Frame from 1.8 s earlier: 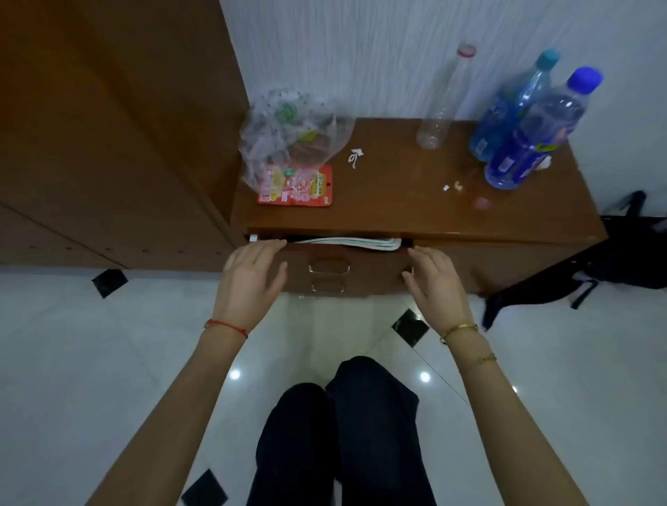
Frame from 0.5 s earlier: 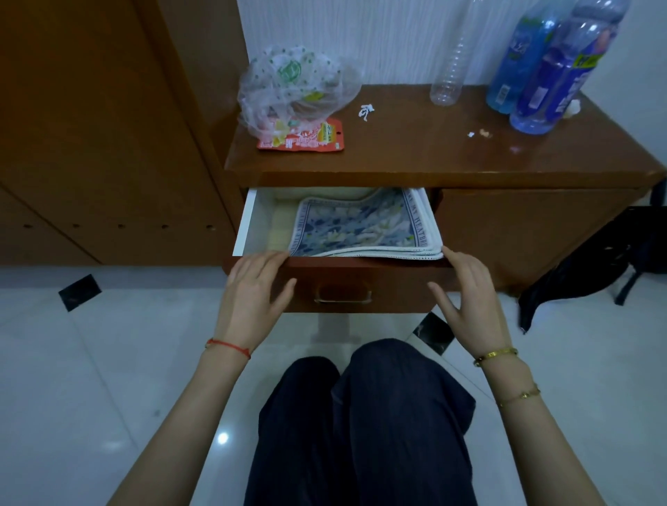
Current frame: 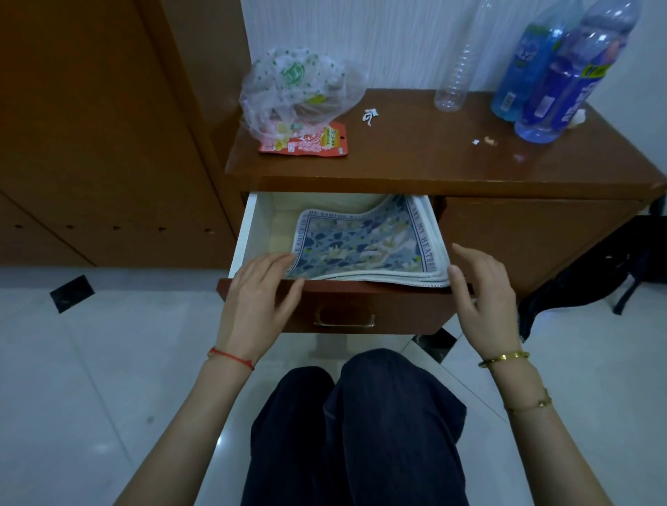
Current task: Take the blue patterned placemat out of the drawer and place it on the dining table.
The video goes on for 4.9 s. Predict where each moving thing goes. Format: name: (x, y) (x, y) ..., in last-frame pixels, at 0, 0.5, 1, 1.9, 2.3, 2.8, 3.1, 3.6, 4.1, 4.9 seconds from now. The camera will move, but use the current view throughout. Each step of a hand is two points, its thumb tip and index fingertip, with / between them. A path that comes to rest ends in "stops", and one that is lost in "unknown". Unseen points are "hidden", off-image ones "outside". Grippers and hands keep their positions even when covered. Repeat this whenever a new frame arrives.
blue floral placemat: (367, 242) (367, 242) (358, 247) (361, 241) (365, 245) (399, 157) outside hidden hidden hidden
left hand: (298, 279)/(293, 256) (299, 220)/(296, 204) (298, 243)/(290, 239) (299, 244)/(285, 235) (290, 250)/(279, 237) (249, 166)/(235, 154) outside unknown
right hand: (453, 267)/(456, 248) (428, 232)/(432, 216) (423, 233)/(431, 216) (439, 243)/(447, 239) (467, 254)/(459, 238) (618, 190)/(594, 141) outside unknown

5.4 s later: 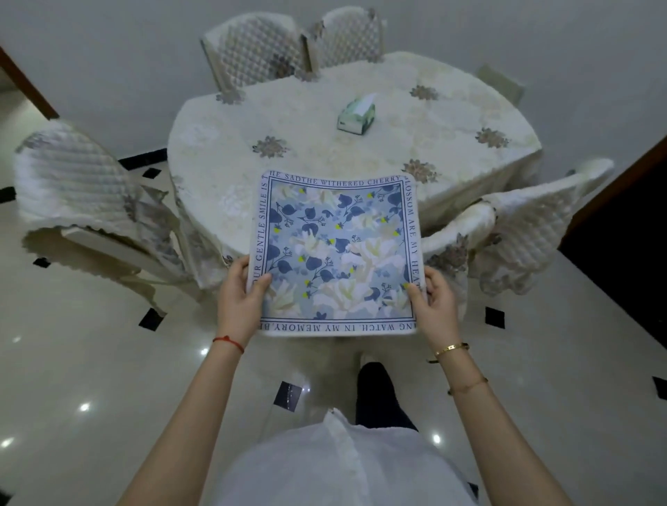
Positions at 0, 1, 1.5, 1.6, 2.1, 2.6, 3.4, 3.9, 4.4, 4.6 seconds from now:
blue floral placemat: (337, 254) (340, 159) (343, 170) (346, 170) (353, 171) stops
left hand: (269, 276)/(262, 260) (310, 176)/(300, 172) (317, 188)/(306, 187) (320, 187)/(309, 186) (328, 192)/(316, 189) (332, 192)/(316, 186) (323, 176)/(309, 170) (328, 158)/(319, 150) (324, 167)/(308, 156) (342, 176)/(329, 164)
right hand: (409, 286)/(411, 272) (380, 165)/(381, 160) (384, 174)/(385, 169) (387, 174)/(388, 170) (394, 175)/(396, 171) (396, 175)/(397, 171) (366, 160)/(364, 150) (340, 159)/(334, 148) (369, 152)/(368, 139) (358, 170)/(352, 157)

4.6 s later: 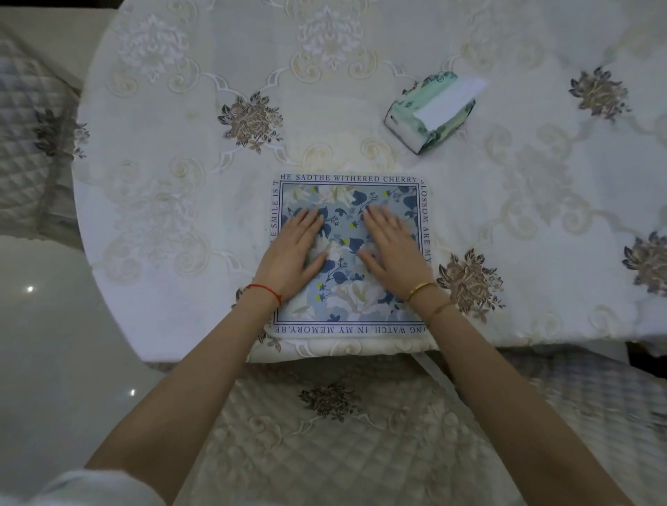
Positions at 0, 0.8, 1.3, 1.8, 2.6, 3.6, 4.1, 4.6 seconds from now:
left hand: (326, 251)/(318, 214) (328, 323)/(316, 279) (297, 332)/(283, 292) (309, 305)/(301, 268) (324, 208)/(314, 172) (318, 229)/(307, 191) (329, 289)/(317, 247) (299, 309)/(283, 266)
right hand: (360, 249)/(368, 212) (352, 321)/(366, 279) (411, 335)/(425, 296) (377, 305)/(386, 268) (336, 213)/(345, 178) (385, 233)/(397, 199) (346, 284)/(355, 245) (398, 303)/(417, 263)

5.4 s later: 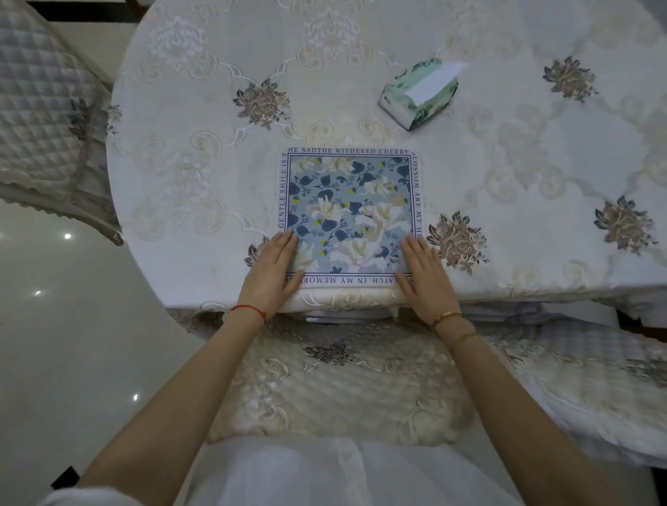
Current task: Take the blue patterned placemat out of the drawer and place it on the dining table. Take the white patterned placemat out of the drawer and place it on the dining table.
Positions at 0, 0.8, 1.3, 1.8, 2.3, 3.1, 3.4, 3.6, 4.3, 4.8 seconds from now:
left hand: (302, 270)/(293, 235) (323, 197)/(314, 167) (323, 175)/(313, 145) (330, 220)/(323, 185) (303, 238)/(289, 204) (300, 280)/(286, 247) (293, 284)/(289, 257) (296, 292)/(294, 264) (276, 384)/(295, 367) outside
right hand: (395, 269)/(404, 239) (361, 194)/(369, 166) (361, 181)/(371, 149) (358, 218)/(367, 187) (399, 239)/(413, 209) (401, 279)/(412, 248) (408, 286)/(418, 257) (420, 307)/(431, 279) outside outside

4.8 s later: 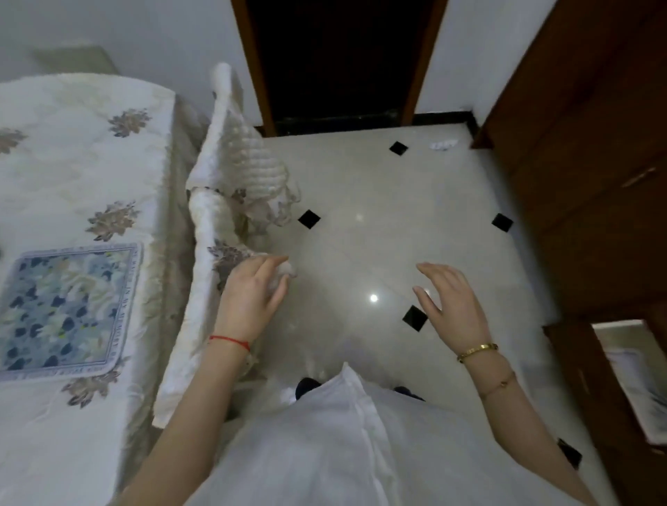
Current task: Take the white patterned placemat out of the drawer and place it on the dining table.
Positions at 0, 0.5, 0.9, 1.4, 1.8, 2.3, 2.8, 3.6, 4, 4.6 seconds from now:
white floral placemat: (641, 386) (641, 386) (641, 386) (641, 386) (641, 386) (641, 386) (636, 395) (640, 400) (646, 397) outside
left hand: (285, 276)/(283, 262) (533, 310)/(528, 296) outside outside outside (654, 356)/(657, 355) (606, 365)/(595, 355) (607, 362)/(602, 356) (615, 355)/(618, 351) outside
right hand: (416, 288)/(420, 270) outside outside outside outside outside (660, 433)/outside outside outside outside

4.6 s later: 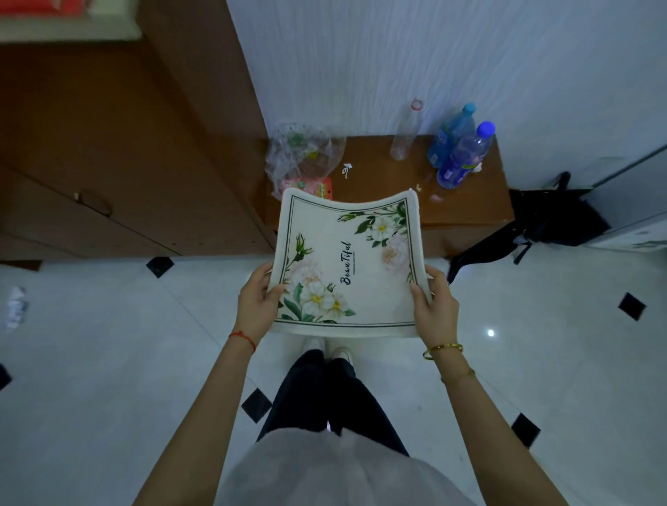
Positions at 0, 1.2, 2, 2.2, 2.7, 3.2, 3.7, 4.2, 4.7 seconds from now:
white floral placemat: (348, 265) (460, 378) outside outside outside hidden hidden hidden hidden
left hand: (280, 290)/(281, 265) (364, 328)/(393, 304) outside outside outside unknown
right hand: (414, 286)/(420, 270) (509, 479)/(539, 473) outside outside outside unknown

